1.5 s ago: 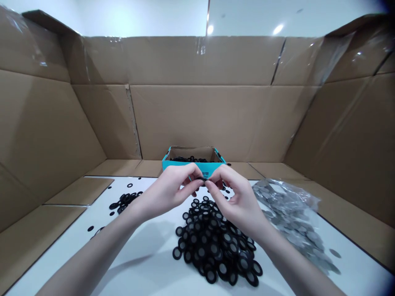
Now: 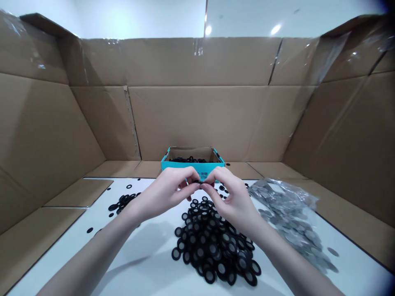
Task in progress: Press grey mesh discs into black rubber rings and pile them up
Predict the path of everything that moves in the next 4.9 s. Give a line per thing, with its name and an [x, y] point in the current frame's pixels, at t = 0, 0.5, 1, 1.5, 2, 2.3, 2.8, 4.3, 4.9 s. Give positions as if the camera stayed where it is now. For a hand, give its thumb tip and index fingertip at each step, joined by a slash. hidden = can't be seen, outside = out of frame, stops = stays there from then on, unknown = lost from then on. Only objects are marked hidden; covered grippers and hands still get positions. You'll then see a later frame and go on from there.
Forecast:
left hand: [199, 185]/[197, 191] [200, 182]/[197, 186] [201, 182]/[198, 186] [199, 184]/[197, 189] [210, 192]/[206, 179] [207, 191]/[209, 186] [203, 184]/[202, 187] [210, 196]/[214, 183] [202, 193]/[211, 184]
right hand: [204, 183]/[208, 192] [204, 180]/[206, 189] [204, 180]/[206, 189] [207, 182]/[208, 190] [207, 177]/[211, 189] [208, 176]/[208, 190] [207, 179]/[209, 186] [206, 183]/[201, 187] [199, 186]/[199, 189]

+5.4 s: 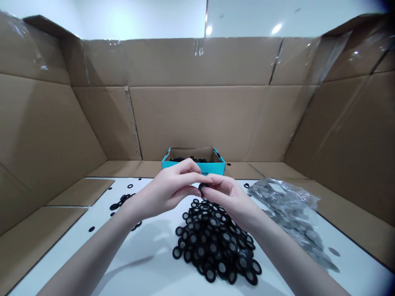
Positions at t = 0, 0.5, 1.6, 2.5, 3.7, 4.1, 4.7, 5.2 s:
black rubber ring with mesh disc: [203, 189] [202, 189] [200, 201] hidden hidden hidden hidden hidden
black rubber ring: hidden hidden hidden hidden [151, 188] [166, 175] [196, 175] [197, 175]
grey mesh disc: hidden hidden hidden hidden [292, 223] [271, 204] [197, 175] [199, 173]
left hand: [198, 186]/[213, 187] [199, 188]/[209, 188] [197, 181]/[196, 186] [152, 193]/[151, 190] [157, 187]/[156, 184] [168, 172]/[166, 175] [195, 174]/[194, 174] [195, 174]/[196, 173]
right hand: [200, 186]/[199, 192] [198, 189]/[203, 194] [202, 201]/[204, 206] [241, 197]/[230, 195] [299, 227]/[293, 224] [271, 204]/[271, 206] [200, 173]/[199, 172] [204, 173]/[205, 169]

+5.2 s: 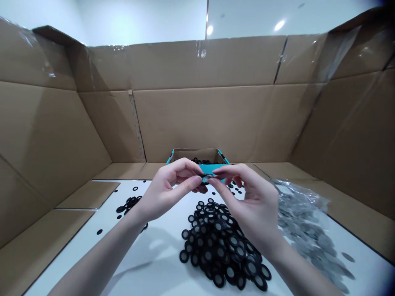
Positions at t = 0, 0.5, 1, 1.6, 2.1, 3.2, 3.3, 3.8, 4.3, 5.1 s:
black rubber ring: [205, 180] [207, 183] [207, 181] [203, 183] [206, 187] [206, 189] [207, 187] [203, 189] [205, 186] [204, 186]
grey mesh disc: [207, 178] [207, 182] [207, 180] [203, 183] [206, 187] [206, 189] [207, 187] [203, 189] [205, 186] [204, 186]
left hand: [203, 179]/[203, 178] [207, 183]/[210, 183] [204, 177]/[204, 183] [200, 183]/[199, 189] [205, 188]/[202, 193] [207, 193]/[206, 198] [209, 191]/[208, 196] [205, 193]/[200, 196] [206, 190]/[203, 195] [205, 188]/[203, 195]
right hand: [212, 177]/[213, 174] [217, 182]/[207, 180] [210, 182]/[208, 186] [209, 183]/[208, 188] [210, 184]/[211, 192] [210, 188]/[210, 192] [211, 187]/[212, 193] [207, 188]/[209, 194] [210, 186]/[213, 192] [208, 186]/[209, 191]

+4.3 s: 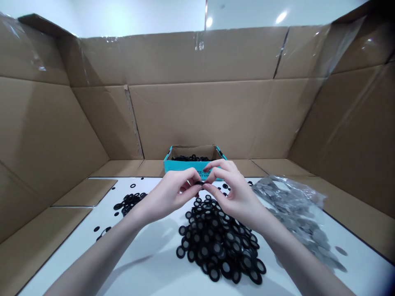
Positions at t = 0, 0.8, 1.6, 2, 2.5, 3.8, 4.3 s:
black rubber ring: [201, 183] [200, 183] [201, 182] [203, 180] [204, 184] [219, 209] hidden
grey mesh disc: [201, 183] [200, 183] [201, 182] [203, 180] [204, 184] [219, 209] hidden
left hand: [202, 187]/[199, 192] [201, 185]/[199, 192] [202, 185]/[200, 190] [205, 185]/[203, 183] [205, 191]/[209, 180] [194, 195]/[203, 181] [168, 188]/[167, 185]
right hand: [206, 183]/[209, 189] [205, 182]/[205, 188] [205, 180]/[205, 183] [208, 177]/[208, 183] [201, 182]/[199, 186] [224, 212]/[221, 211] [237, 218]/[236, 207]

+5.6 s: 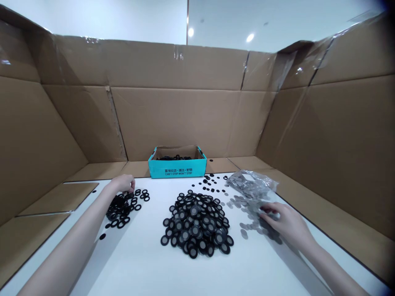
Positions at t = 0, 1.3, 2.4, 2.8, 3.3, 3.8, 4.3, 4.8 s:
black rubber ring: [131, 192] [169, 176] [175, 182] [174, 180] [177, 178] [177, 180] stops
grey mesh disc: [260, 211] [170, 174] [175, 181] [174, 180] [177, 178] [177, 180] stops
left hand: [135, 192]/[134, 189] [171, 175]/[170, 178] [174, 184]/[172, 188] [173, 182]/[172, 184] [176, 180]/[176, 184] [177, 182]/[177, 186] [174, 183]/[174, 188] [176, 183]/[175, 189]
right hand: [261, 211]/[261, 211] [178, 175]/[166, 169] [180, 180]/[182, 187] [178, 181]/[180, 187] [181, 178]/[181, 183] [181, 178]/[181, 181] [181, 179]/[181, 184] [182, 180]/[182, 185]

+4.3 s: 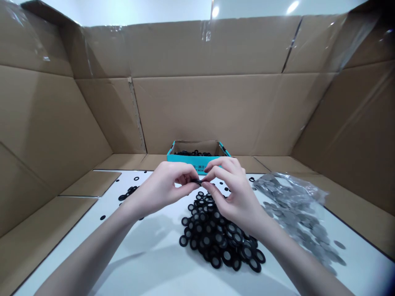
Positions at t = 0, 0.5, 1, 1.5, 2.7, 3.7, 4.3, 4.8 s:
black rubber ring: [199, 182] [201, 181] [204, 179] [206, 180] [208, 176] [208, 181] [206, 189] [224, 209]
grey mesh disc: [199, 182] [201, 181] [204, 179] [206, 180] [208, 176] [208, 181] [206, 189] [224, 209]
left hand: [198, 183]/[198, 189] [201, 184]/[199, 190] [202, 182]/[201, 188] [208, 186]/[206, 183] [205, 180]/[208, 182] [209, 187]/[213, 179] [200, 186]/[218, 192] [189, 184]/[190, 180]
right hand: [206, 180]/[207, 186] [208, 181]/[209, 187] [207, 180]/[208, 185] [210, 175]/[211, 181] [210, 177]/[213, 182] [211, 176]/[204, 181] [204, 187]/[209, 194] [231, 214]/[227, 209]

